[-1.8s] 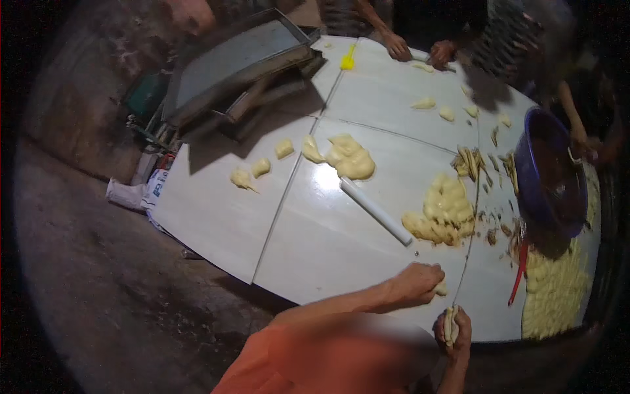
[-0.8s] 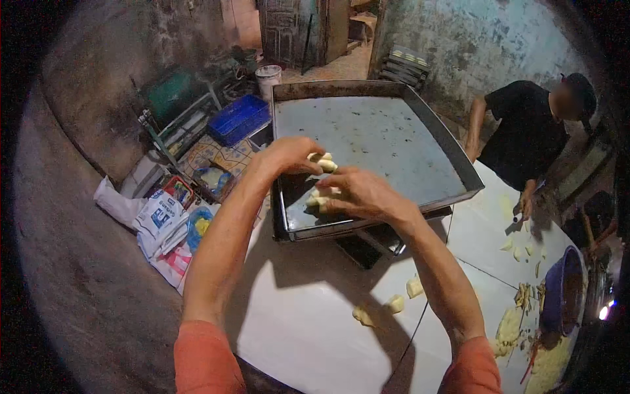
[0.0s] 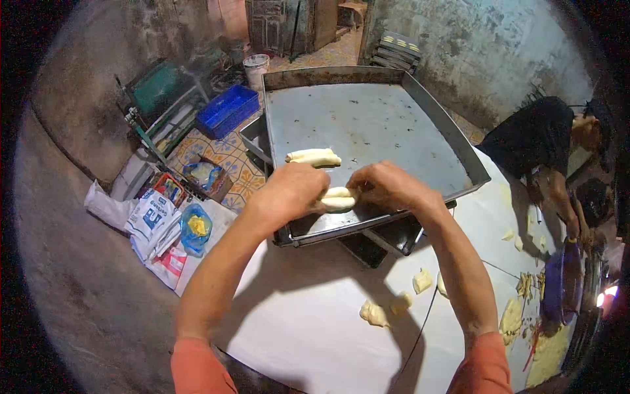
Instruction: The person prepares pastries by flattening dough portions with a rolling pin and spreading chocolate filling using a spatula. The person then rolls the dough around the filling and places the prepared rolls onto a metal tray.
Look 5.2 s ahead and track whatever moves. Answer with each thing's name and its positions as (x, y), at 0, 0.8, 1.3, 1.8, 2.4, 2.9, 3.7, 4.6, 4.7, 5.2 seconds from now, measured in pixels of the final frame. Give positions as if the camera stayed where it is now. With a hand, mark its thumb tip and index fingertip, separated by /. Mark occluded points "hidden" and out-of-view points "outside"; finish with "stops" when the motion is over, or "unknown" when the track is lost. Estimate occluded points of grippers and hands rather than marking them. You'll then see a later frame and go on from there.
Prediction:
white rolling pin: (469, 327) (469, 327) (469, 327) (469, 327) (469, 327) (469, 327) (469, 327) (449, 355) (455, 342) (449, 365)
filled dough roll: (335, 199) (311, 186) (311, 186) (311, 186) (311, 186) hidden hidden hidden hidden hidden
pale dough portion: (422, 281) (422, 281) (422, 281) (422, 281) (422, 281) (449, 328) (443, 372) (452, 369) stops
left hand: (324, 210)/(320, 188) (270, 149)/(274, 126) (225, 320)/(214, 290) (368, 372)/(363, 350) (409, 300)/(403, 283) (408, 320)/(406, 303) (428, 393)/(439, 370) (453, 338)/(455, 317) (461, 320)/(463, 297) (448, 357)/(452, 336)
right hand: (360, 200)/(351, 187) (345, 154)/(338, 143) outside/(358, 362) (422, 381)/(447, 355) (445, 289)/(446, 281) (449, 327)/(445, 314) (442, 390)/(452, 365) (465, 341)/(475, 323) (472, 324)/(484, 307) (454, 373)/(464, 351)

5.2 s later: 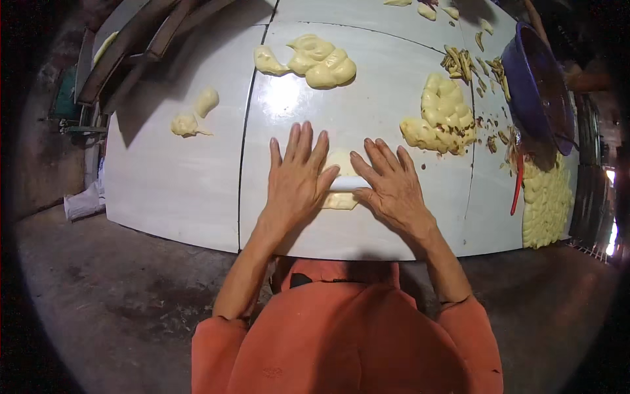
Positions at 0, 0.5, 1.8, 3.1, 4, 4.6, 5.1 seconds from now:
white rolling pin: (346, 183) (344, 222) (377, 125) (377, 125) (377, 125) (377, 125) (387, 122)
pale dough portion: (206, 101) (206, 101) (206, 101) (372, 207) (398, 199) stops
left hand: (333, 167)/(321, 131) (331, 235)/(318, 201) (348, 258)/(354, 219) (382, 218)/(378, 190) (400, 233)/(400, 204) (403, 233)/(396, 199) (401, 236)/(390, 199)
right hand: (355, 195)/(357, 156) (360, 226)/(354, 205) (280, 117)/(279, 104) (401, 186)/(413, 154) (446, 214)/(448, 176) (407, 231)/(402, 192) (397, 139)/(397, 116)

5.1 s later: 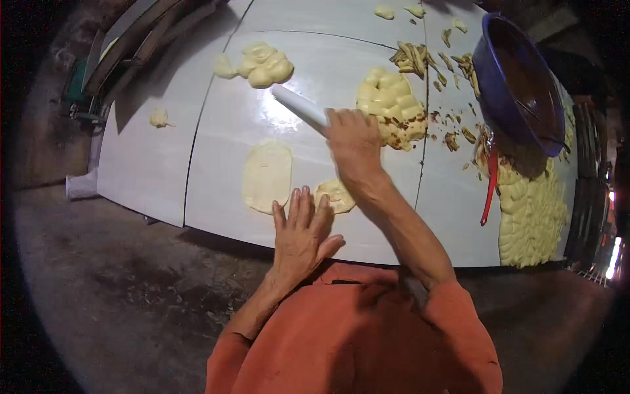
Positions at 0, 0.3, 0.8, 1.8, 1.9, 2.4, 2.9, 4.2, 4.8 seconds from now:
white rolling pin: (315, 115) (339, 203) (330, 150) (338, 225) (337, 196) (330, 146) (439, 156) hidden hidden
pale dough portion: hidden hidden hidden hidden hidden hidden hidden (374, 69) (380, 41)
left hand: (336, 235)/(321, 193) (326, 216)/(311, 181) (322, 116)/(305, 83) (326, 226)/(315, 192) (324, 202)/(312, 169) (322, 111)/(309, 81) (348, 139)/(345, 107) (372, 74)/(371, 37) (388, 78)/(386, 79)
right hand: (332, 134)/(331, 111) (367, 205)/(362, 179) (352, 146)/(357, 115) (357, 225)/(352, 200) (355, 203)/(354, 174) (342, 162)/(345, 132) (436, 174)/(450, 162) (370, 88)/(369, 73) (371, 42)/(374, 34)

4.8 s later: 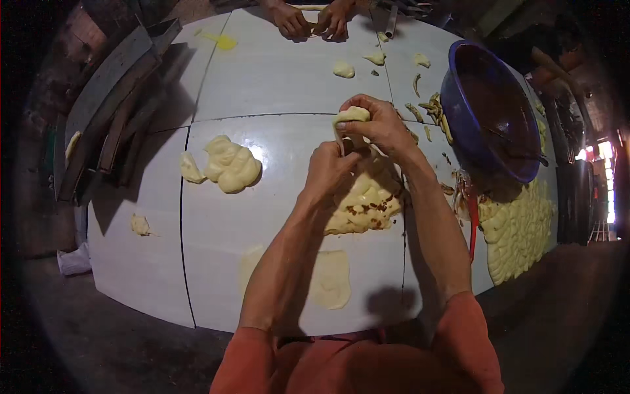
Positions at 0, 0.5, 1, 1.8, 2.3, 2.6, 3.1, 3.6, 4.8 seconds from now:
white rolling pin: hidden hidden (439, 232) (434, 219) (387, 273) (385, 235) (392, 269) (391, 295) (439, 222)
pale dough portion: (351, 118) (416, 189) (386, 276) (389, 274) (388, 278) (387, 271) stops
left hand: (364, 154)/(361, 152) (357, 163)/(339, 131) (383, 305)/(382, 280) (392, 290)/(371, 262) (372, 269)/(351, 245) (364, 203)/(339, 173) (382, 257)/(371, 227) (381, 299)/(372, 277) (389, 267)/(368, 237)
right hand: (343, 123)/(344, 110) (405, 187)/(410, 168) (398, 286)/(403, 260) (427, 228)/(436, 207) (390, 256)/(391, 230) (390, 198)/(403, 168) (400, 267)/(396, 242) (402, 294)/(400, 274) (380, 278)/(378, 231)

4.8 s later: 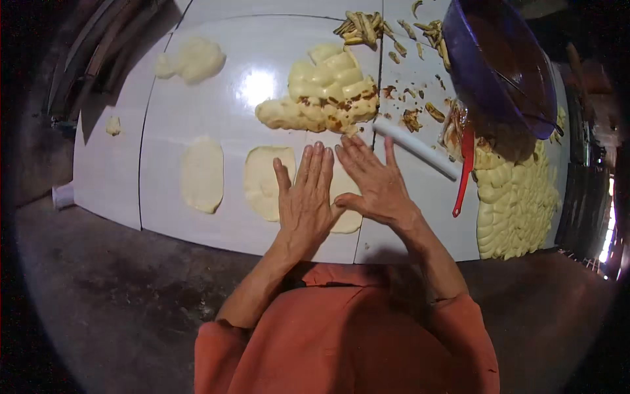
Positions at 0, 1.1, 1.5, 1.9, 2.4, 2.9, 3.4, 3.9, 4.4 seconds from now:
red spatula: (466, 169) (466, 169) (469, 158) (470, 161) (485, 83) (489, 87) (490, 87) (366, 205) (359, 203)
left hand: (348, 191)/(326, 147) (307, 222)/(284, 180) (266, 187)/(237, 154) (265, 185)/(238, 155) (250, 211)/(208, 197) (252, 209)/(208, 196) (245, 211)/(205, 198) (253, 206)/(211, 193) (256, 205)/(213, 192)
right hand: (333, 199)/(339, 143) (404, 188)/(416, 165) (469, 164)/(470, 164) (477, 168)/(475, 160) (491, 84)/(490, 77) (490, 86)/(485, 84) (506, 93)/(497, 89) (384, 205)/(378, 194) (385, 212)/(379, 198)

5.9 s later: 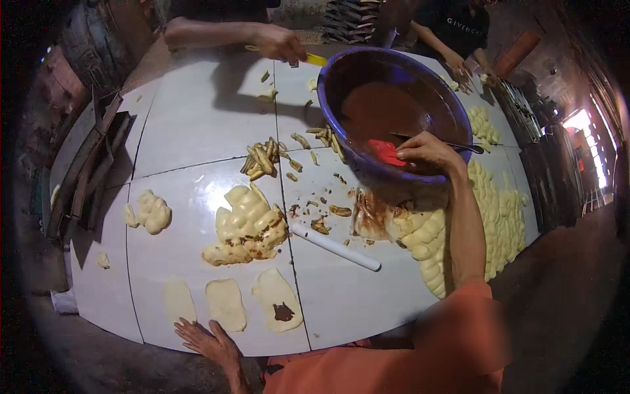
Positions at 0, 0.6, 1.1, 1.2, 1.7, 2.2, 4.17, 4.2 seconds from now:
red spatula: (394, 155) (371, 180) (246, 305) (242, 300) (244, 310) (259, 294) (211, 293) (203, 299)
left hand: (210, 317)/(180, 316) (216, 317)/(182, 315) (223, 314)/(187, 312) (224, 314)/(188, 311) (243, 306)/(195, 298) (239, 314)/(195, 308) (225, 339)/(196, 318) (224, 341)/(198, 319)
right hand: (398, 153)/(398, 153) (377, 178)/(373, 178) (260, 299)/(254, 293) (262, 298)/(253, 293) (259, 313)/(258, 305) (272, 297)/(270, 288) (224, 286)/(226, 278) (214, 295)/(215, 287)

